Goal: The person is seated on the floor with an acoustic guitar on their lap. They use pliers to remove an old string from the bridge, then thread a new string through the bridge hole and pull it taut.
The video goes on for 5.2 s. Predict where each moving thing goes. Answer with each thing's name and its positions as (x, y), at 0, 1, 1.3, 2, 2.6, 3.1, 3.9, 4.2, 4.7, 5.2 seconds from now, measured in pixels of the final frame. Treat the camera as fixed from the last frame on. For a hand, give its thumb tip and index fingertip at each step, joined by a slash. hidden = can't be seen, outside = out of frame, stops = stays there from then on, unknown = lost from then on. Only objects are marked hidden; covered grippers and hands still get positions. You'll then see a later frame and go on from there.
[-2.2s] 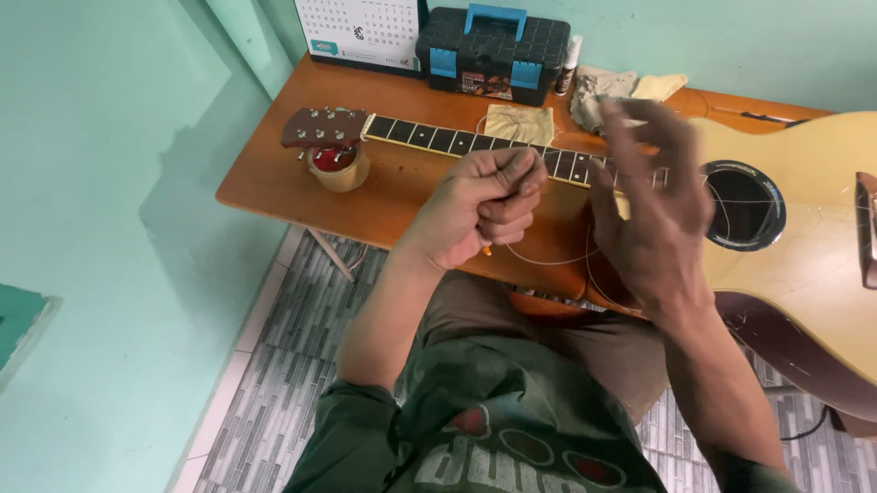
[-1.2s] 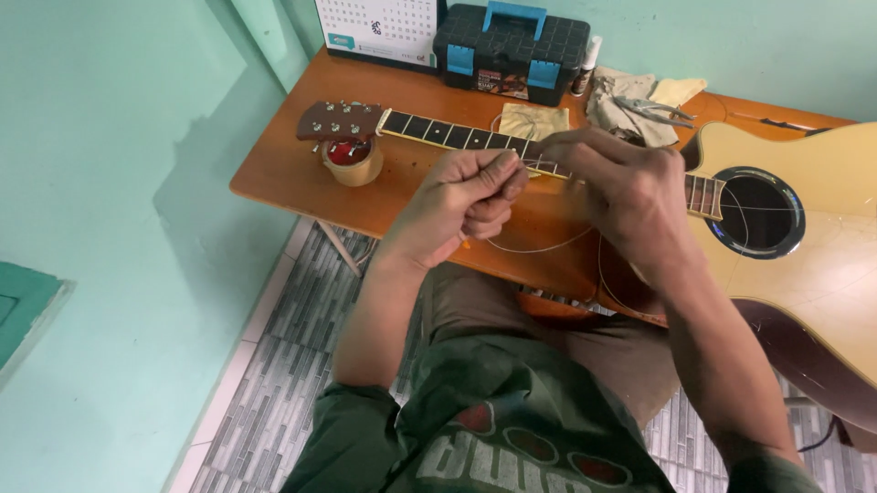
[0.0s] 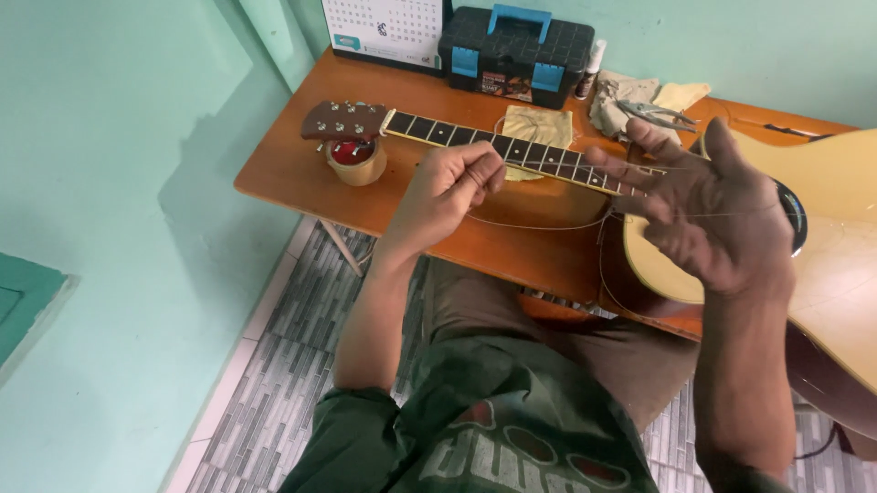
thin guitar string with orange ball end: (537, 227) (535, 227) (490, 208) (562, 236) (580, 264) (583, 248) (570, 238) (567, 234) (571, 236) (573, 255)
left hand: (498, 157)/(491, 194) (441, 143)/(447, 165) (439, 149)/(452, 166) (536, 171)/(531, 212) (551, 181)/(562, 212) (560, 208)/(579, 238) (544, 208)/(549, 236) (546, 201)/(554, 229) (538, 197)/(571, 209) (556, 216)/(582, 223)
right hand: (709, 122)/(639, 132) (737, 274)/(745, 318) (674, 313)/(644, 316) (731, 167)/(712, 191) (612, 200)/(606, 179) (610, 210)/(587, 201) (629, 205)/(628, 202) (622, 217)/(616, 194) (618, 209)/(608, 193) (603, 219)/(594, 213)

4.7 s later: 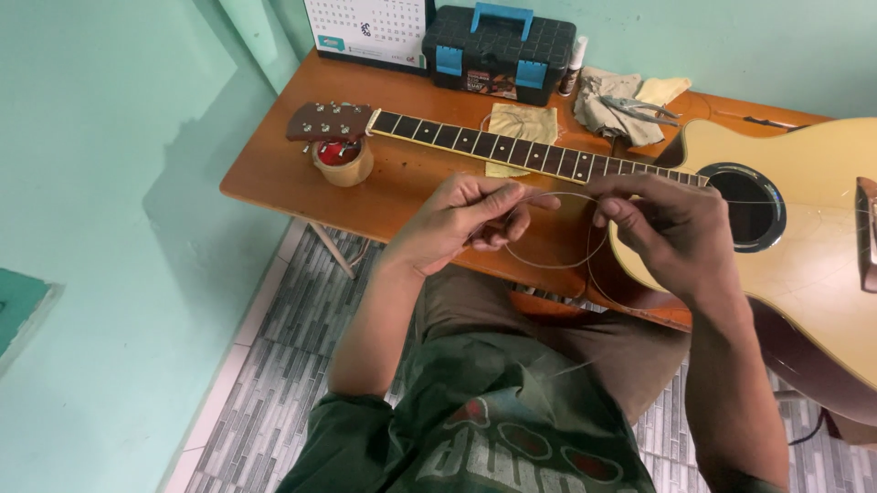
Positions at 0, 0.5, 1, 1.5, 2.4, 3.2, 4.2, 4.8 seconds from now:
thin guitar string with orange ball end: (556, 231) (559, 250) (557, 236) (562, 245) (557, 247) (553, 243) (551, 220) (553, 223)
left hand: (522, 193)/(556, 204) (541, 211)/(567, 218) (497, 227)/(498, 213) (499, 243)/(520, 226) (541, 211)/(536, 251) (530, 202)/(530, 243) (528, 197)/(530, 233) (502, 185)/(508, 216)
right hand: (602, 204)/(593, 188) (587, 213)/(578, 208) (593, 200)/(591, 193) (593, 204)/(587, 196) (566, 209)/(557, 213) (592, 195)/(574, 204) (581, 222)/(553, 206) (779, 149)/(653, 164)

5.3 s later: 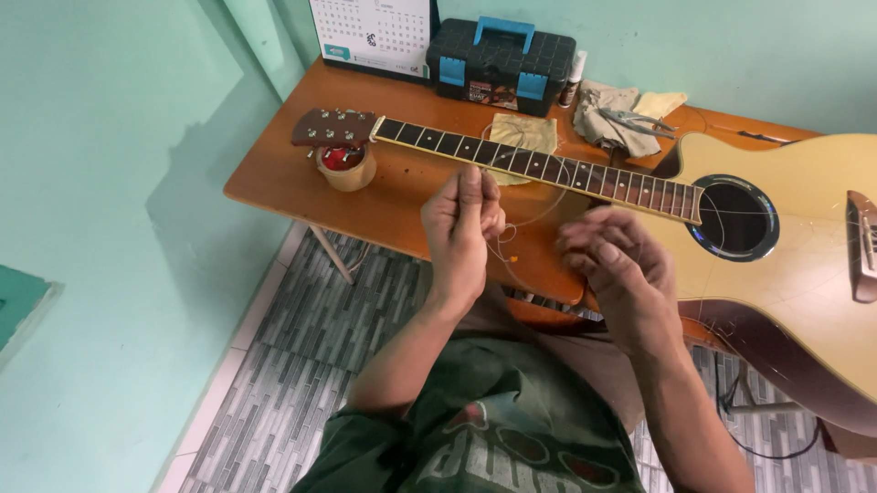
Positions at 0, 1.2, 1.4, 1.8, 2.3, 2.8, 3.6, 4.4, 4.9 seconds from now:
thin guitar string with orange ball end: (532, 216) (556, 214) (561, 213) (559, 214) (571, 221) (553, 216) (516, 200) (530, 210) (564, 244)
left hand: (472, 171)/(499, 200) (512, 203)/(537, 232) (509, 204)/(533, 236) (515, 206)/(517, 230) (562, 218)/(542, 215) (484, 175)/(515, 203) (454, 174)/(481, 198) (447, 198)/(476, 202) (541, 217)/(578, 234)
right hand: (607, 250)/(582, 218) (562, 238)/(579, 240) (563, 236)/(581, 244) (565, 249)/(578, 215) (582, 245)/(590, 236) (656, 223)/(644, 255) (688, 245)/(720, 200) (699, 277)/(638, 297) (603, 199)/(574, 149)

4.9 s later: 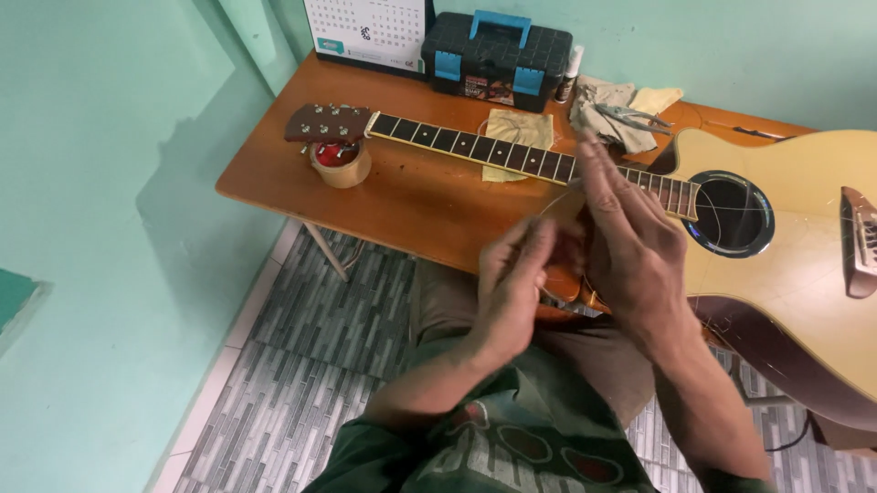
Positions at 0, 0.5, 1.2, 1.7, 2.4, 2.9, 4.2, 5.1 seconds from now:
thin guitar string with orange ball end: (565, 240) (570, 227) (557, 226) (576, 228) (575, 229) (575, 227) (590, 245) (600, 253)
left hand: (541, 212)/(579, 229) (554, 201)/(571, 226) (535, 209)/(554, 222) (539, 216)/(558, 236) (536, 196)/(560, 211) (533, 201)/(557, 217) (573, 226)/(585, 249) (582, 233)/(586, 259)
right hand: (604, 193)/(576, 143) (585, 206)/(563, 198) (632, 226)/(597, 263) (614, 288)/(577, 291) (572, 289)/(554, 285) (596, 273)/(579, 273) (645, 247)/(631, 238) (632, 247)/(628, 241)

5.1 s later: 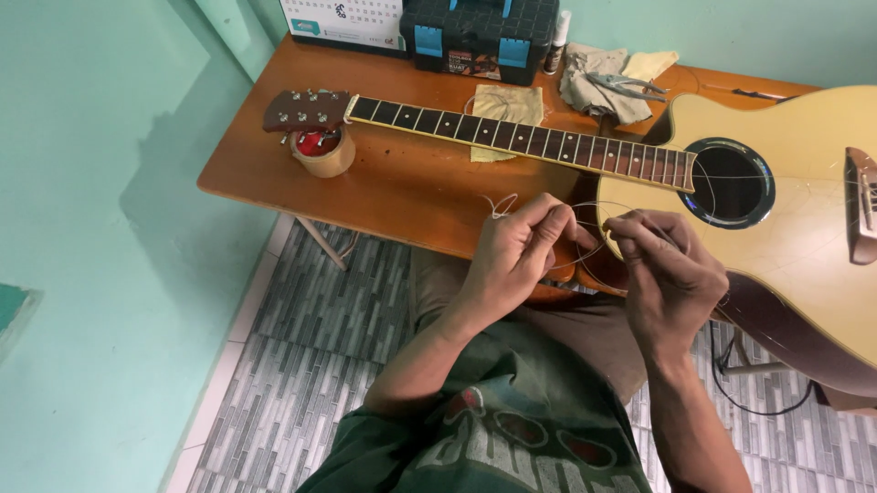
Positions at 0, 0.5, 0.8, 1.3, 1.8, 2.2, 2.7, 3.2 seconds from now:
thin guitar string with orange ball end: (586, 236) (573, 214) (544, 196) (564, 209) (557, 208) (556, 230) (578, 257) (592, 242)
left hand: (566, 216)/(572, 243) (548, 199)/(562, 212) (517, 181)/(535, 188) (504, 176)/(538, 183) (502, 181)/(536, 178) (528, 193)/(549, 213) (550, 211)/(550, 223) (561, 207)/(580, 229)
right hand: (620, 227)/(616, 221) (681, 234)/(660, 245) (700, 253)/(682, 243) (584, 278)/(559, 282) (620, 286)/(588, 275) (724, 231)/(752, 211) (634, 266)/(601, 264) (598, 238)/(589, 253)

